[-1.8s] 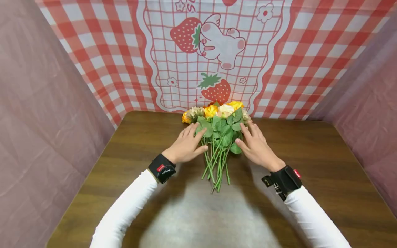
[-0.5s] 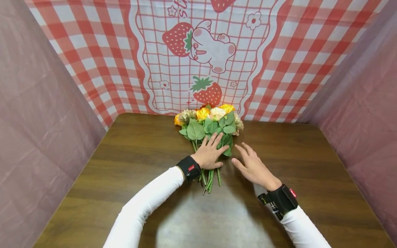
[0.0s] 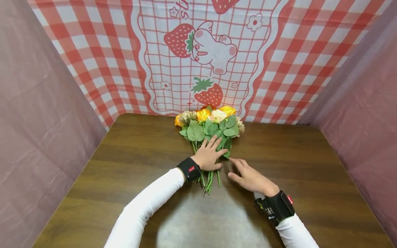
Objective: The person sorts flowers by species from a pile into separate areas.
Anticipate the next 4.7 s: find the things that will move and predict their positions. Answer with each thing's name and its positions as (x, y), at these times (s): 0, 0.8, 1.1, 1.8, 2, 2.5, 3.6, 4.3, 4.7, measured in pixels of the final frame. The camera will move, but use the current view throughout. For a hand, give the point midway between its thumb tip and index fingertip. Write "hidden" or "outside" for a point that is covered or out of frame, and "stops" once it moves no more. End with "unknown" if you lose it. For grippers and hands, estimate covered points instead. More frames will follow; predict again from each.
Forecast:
bunch of mixed flowers: (208, 137) (204, 137) (201, 137) (193, 137) hidden hidden hidden (159, 138) (157, 139)

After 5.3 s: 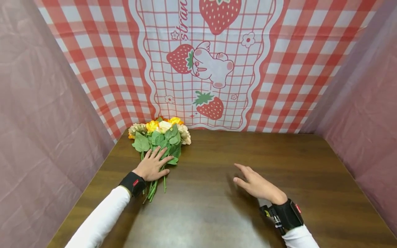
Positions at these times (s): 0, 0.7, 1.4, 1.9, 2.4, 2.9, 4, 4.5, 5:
cream sunflower: hidden hidden (177, 144) (175, 147) (175, 148) (177, 146) (204, 143) (235, 130) (277, 128)
left hand: (175, 163) (170, 162) (162, 165) (161, 173) (162, 172) (166, 169) (212, 176) (195, 162) (185, 156)
right hand: (238, 171) (238, 171) (235, 174) (233, 169) (227, 165) (226, 168) (208, 181) (235, 166) (276, 163)

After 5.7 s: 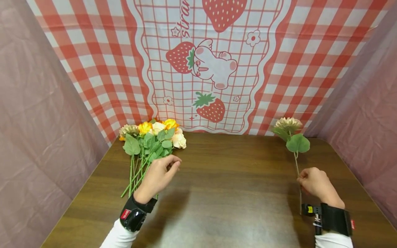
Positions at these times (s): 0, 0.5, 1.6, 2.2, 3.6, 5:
cream sunflower: (295, 148) (293, 158) stops
orange rose: (164, 136) (164, 136) (164, 136) (163, 137) (169, 118) (215, 139)
left hand: (184, 162) (185, 162) (149, 171) (143, 166) (164, 150) (213, 183)
right hand: (301, 181) (306, 188) (278, 167) (269, 168) (252, 168) (210, 187)

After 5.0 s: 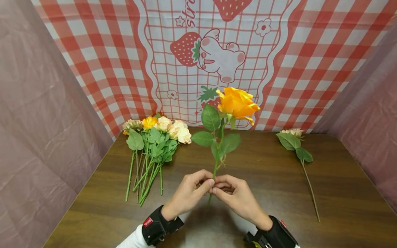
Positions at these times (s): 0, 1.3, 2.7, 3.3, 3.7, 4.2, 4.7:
orange rose: (222, 136) (215, 145) (226, 154) stops
left hand: (219, 181) (216, 181) (218, 190) (198, 175) (153, 162) (151, 169) (151, 165)
right hand: (215, 186) (222, 184) (227, 179) (227, 182) (226, 185) stops

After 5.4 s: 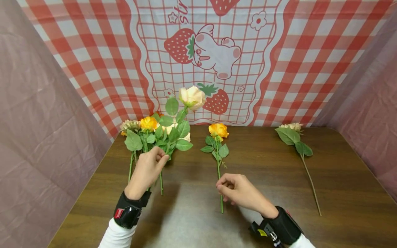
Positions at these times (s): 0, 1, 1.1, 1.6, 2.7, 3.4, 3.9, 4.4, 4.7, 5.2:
cream rose: (176, 127) (212, 148) (213, 150) (218, 148) (239, 151) stops
left hand: (171, 157) (217, 181) (217, 181) (219, 179) (211, 174) (203, 169) (168, 155) (163, 164) (158, 173) (156, 172)
right hand: (220, 188) (213, 189) (214, 188) (215, 186) (242, 183) (243, 177) (239, 174) (239, 179) (239, 178) (239, 172)

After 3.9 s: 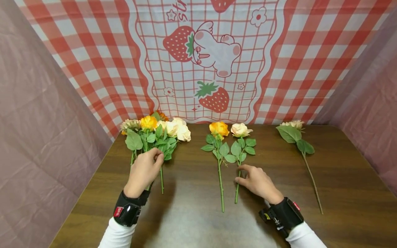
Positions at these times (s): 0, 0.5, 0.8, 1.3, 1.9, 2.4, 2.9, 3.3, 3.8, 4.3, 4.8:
cream rose: (166, 141) (166, 141) (166, 141) (163, 143) (161, 139) (185, 126) (210, 141) (215, 140) (235, 141) (234, 149) (232, 150)
left hand: (168, 154) (164, 163) (158, 172) (157, 171) (157, 164) (188, 162) (215, 182) (217, 178) (215, 176) stops
right hand: (240, 172) (240, 178) (239, 176) (240, 170) (238, 169) (225, 178) (214, 190) (218, 185) (237, 174) stops

